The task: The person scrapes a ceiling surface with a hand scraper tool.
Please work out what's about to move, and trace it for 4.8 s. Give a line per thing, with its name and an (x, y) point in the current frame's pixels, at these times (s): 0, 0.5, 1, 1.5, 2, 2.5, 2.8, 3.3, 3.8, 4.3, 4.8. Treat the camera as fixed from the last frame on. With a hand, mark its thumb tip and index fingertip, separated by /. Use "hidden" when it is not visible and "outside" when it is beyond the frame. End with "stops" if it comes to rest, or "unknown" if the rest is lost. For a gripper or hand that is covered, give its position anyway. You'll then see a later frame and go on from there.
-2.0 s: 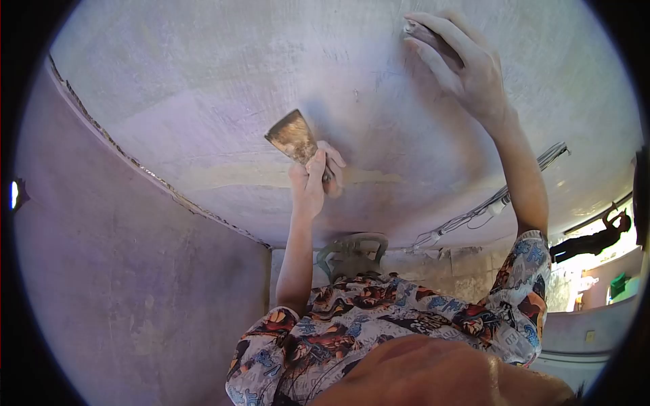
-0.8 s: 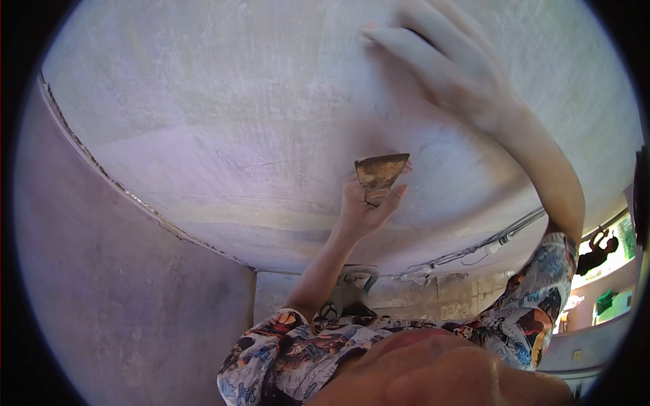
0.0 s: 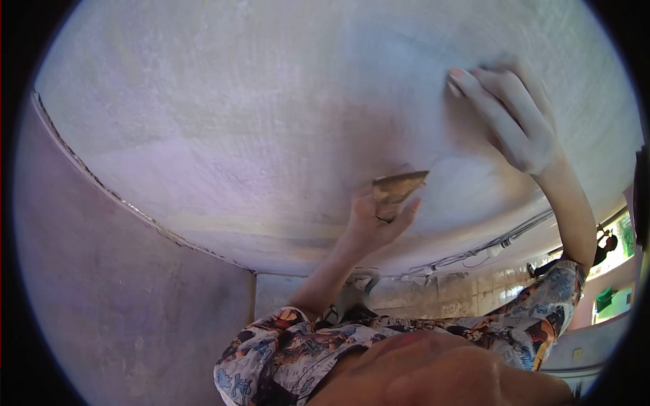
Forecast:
rusty metal hand scraper: (392, 200) (385, 204) (386, 201) (369, 200) (369, 194) (360, 191) (373, 191) (375, 182) (378, 177) (361, 180) (365, 173)
folded piece of sandpaper: (481, 81) (413, 57) (480, 78) (419, 38) (486, 73) (421, 49) (431, 52) (466, 79) (464, 75) (485, 89) (468, 64)
left hand: (415, 204)/(415, 182) (409, 209)/(408, 183) (404, 206)/(407, 185) (395, 205)/(398, 185) (393, 196)/(395, 178) (394, 200)/(392, 181) (401, 198)/(402, 179) (401, 190)/(401, 171) (401, 185)/(402, 168) (393, 188)/(390, 168) (390, 181)/(389, 162)
right hand: (473, 106)/(454, 61) (418, 95)/(373, 43) (465, 101)/(453, 58) (421, 75)/(393, 25) (473, 96)/(458, 54) (421, 103)/(390, 53) (435, 106)/(408, 50) (447, 111)/(426, 72) (446, 99)/(442, 84) (468, 108)/(461, 84) (456, 88)/(435, 58)

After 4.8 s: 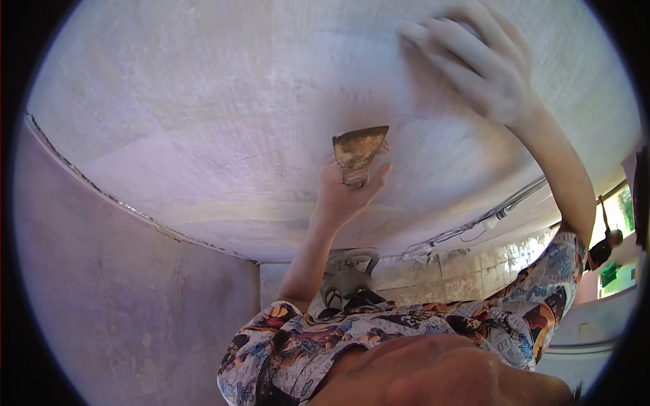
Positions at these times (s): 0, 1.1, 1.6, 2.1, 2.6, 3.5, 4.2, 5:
rusty metal hand scraper: (356, 162) (309, 166) (316, 177) (312, 190) (312, 172) (327, 133) (351, 133) (356, 134)
folded piece of sandpaper: (455, 32) (416, 164) (353, 179) (344, 180) (332, 197) (313, 14) (294, 19) (272, 25)
left hand: (385, 168)/(381, 149) (342, 158)/(337, 143) (317, 179)/(333, 184) (309, 192)/(326, 178) (310, 176)/(319, 164) (349, 123)/(340, 101) (359, 135)/(356, 111) (363, 141)/(361, 108)
right hand: (445, 62)/(414, 29) (406, 163)/(407, 146) (354, 174)/(343, 167) (343, 177)/(338, 162) (320, 213)/(316, 177) (316, 31)/(304, 21) (313, 53)/(288, 50) (288, 64)/(302, 54)

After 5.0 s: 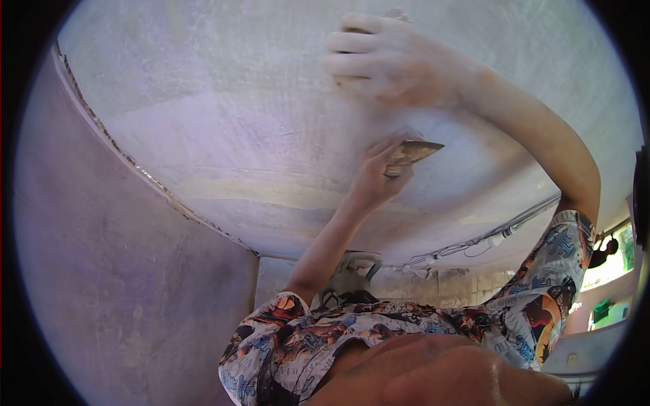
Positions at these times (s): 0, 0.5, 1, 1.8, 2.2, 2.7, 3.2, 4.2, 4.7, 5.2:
rusty metal hand scraper: (404, 159) (406, 160) (402, 156) (403, 167) (402, 175) (402, 177) (392, 171) (447, 186) (483, 183) (451, 199)
folded piece of sandpaper: (357, 37) (397, 23) (434, 14) hidden hidden hidden hidden (448, 213) (485, 211) (466, 224)
left hand: (409, 167)/(414, 136) (410, 170)/(410, 139) (407, 165)/(405, 131) (408, 169)/(417, 147) (408, 176)/(417, 156) (407, 182)/(417, 161) (402, 169)/(407, 150) (319, 24)/outside unknown
right hand: (368, 82)/(382, 75) (409, 79)/(412, 72) (430, 37)/(427, 29) (472, 4)/outside (431, 23)/(420, 4) (372, 60)/(372, 55) outside/(430, 2) (431, 216)/(431, 200) (475, 210)/(469, 199) (452, 225)/(448, 219)

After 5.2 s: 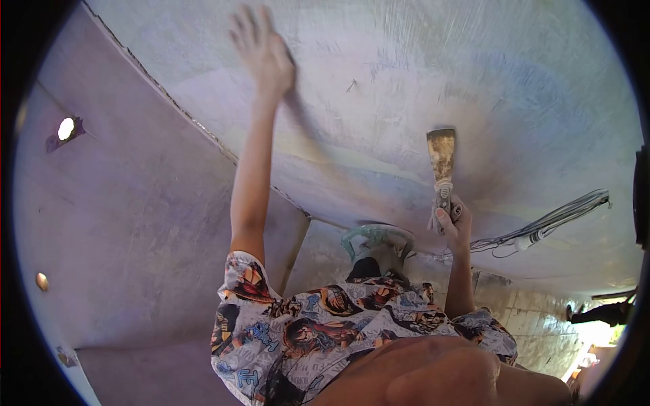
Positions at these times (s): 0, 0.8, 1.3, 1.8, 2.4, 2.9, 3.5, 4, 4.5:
rusty metal hand scraper: (443, 178) (391, 162) (387, 127) (379, 126) (362, 119) (342, 107) (338, 116) (341, 111) (340, 105)
folded piece of sandpaper: (456, 212) (428, 206) (421, 170) (411, 171) (392, 165) (369, 147) (361, 156) (365, 151) (356, 147)
left hand: (279, 33)/(263, 5) (398, 170)/(419, 169) (421, 107)/(389, 112) (406, 98)/(387, 103) (391, 102)/(364, 100) (370, 90)/(346, 87) (362, 103)/(344, 100) (367, 99)/(344, 94) (363, 94)/(344, 87)
right hand: (437, 208)/(438, 201) (393, 214)/(391, 195) (384, 155)/(376, 150) (371, 156)/(369, 151) (353, 150)/(350, 132) (331, 134)/(330, 134) (324, 146)/(324, 129) (328, 139)/(329, 126) (323, 132)/(329, 120)

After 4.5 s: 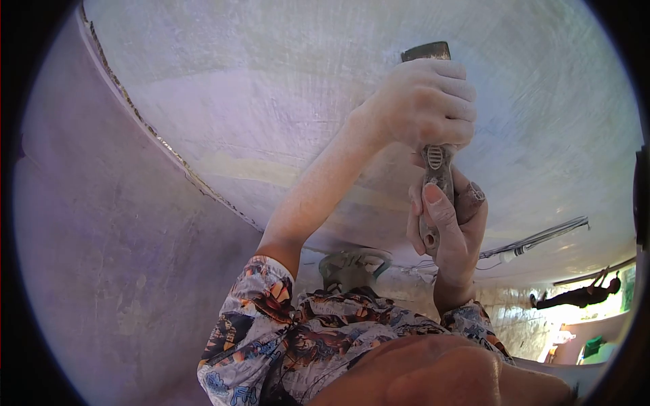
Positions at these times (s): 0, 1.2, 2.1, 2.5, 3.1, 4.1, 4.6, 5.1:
rusty metal hand scraper: (435, 147) (532, 209) (441, 228) (392, 242) (417, 235) (426, 231) (431, 237) (375, 217)
folded piece of sandpaper: (469, 202) (528, 248) hidden hidden (467, 237) (469, 251) (455, 250) (498, 233)
left hand: (446, 136)/(440, 127) outside (420, 246)/(424, 233) (410, 249)/(416, 248) (440, 241)/(437, 224) (451, 240)/(445, 229) (453, 246)/(449, 235) (407, 215)/(407, 224)
right hand: (434, 180)/(415, 161) (522, 229)/(512, 208) (445, 257)/(432, 242) (429, 259)/(423, 249) (480, 242)/(478, 236) (480, 243)/(464, 233) (462, 252)/(454, 237) (490, 231)/(494, 219)

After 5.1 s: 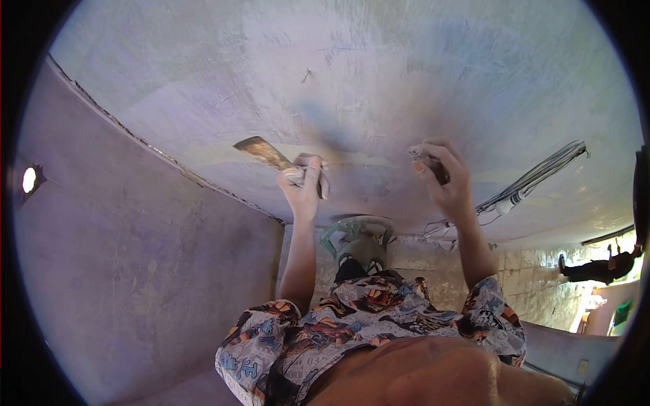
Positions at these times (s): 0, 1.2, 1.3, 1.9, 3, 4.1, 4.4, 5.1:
rusty metal hand scraper: (282, 165) (357, 109) (360, 110) (360, 115) (359, 119) (354, 112) (351, 111) (340, 108)
folded piece of sandpaper: (432, 164) (458, 44) (452, 79) (457, 63) (446, 93) (431, 87) (439, 93) (427, 75)
left hand: (317, 160)/(322, 169) (397, 110)/(392, 107) (400, 113)/(395, 109) (399, 116)/(393, 113) (392, 119)/(382, 111) (386, 119)/(374, 133) (383, 114)/(372, 126) (371, 111)/(364, 120)
right hand: (419, 163)/(422, 148) (444, 22)/(450, 17) (443, 44)/(450, 40) (446, 42)/(450, 37) (437, 63)/(443, 61) (423, 69)/(426, 65) (432, 68)/(435, 65) (419, 58)/(420, 55)

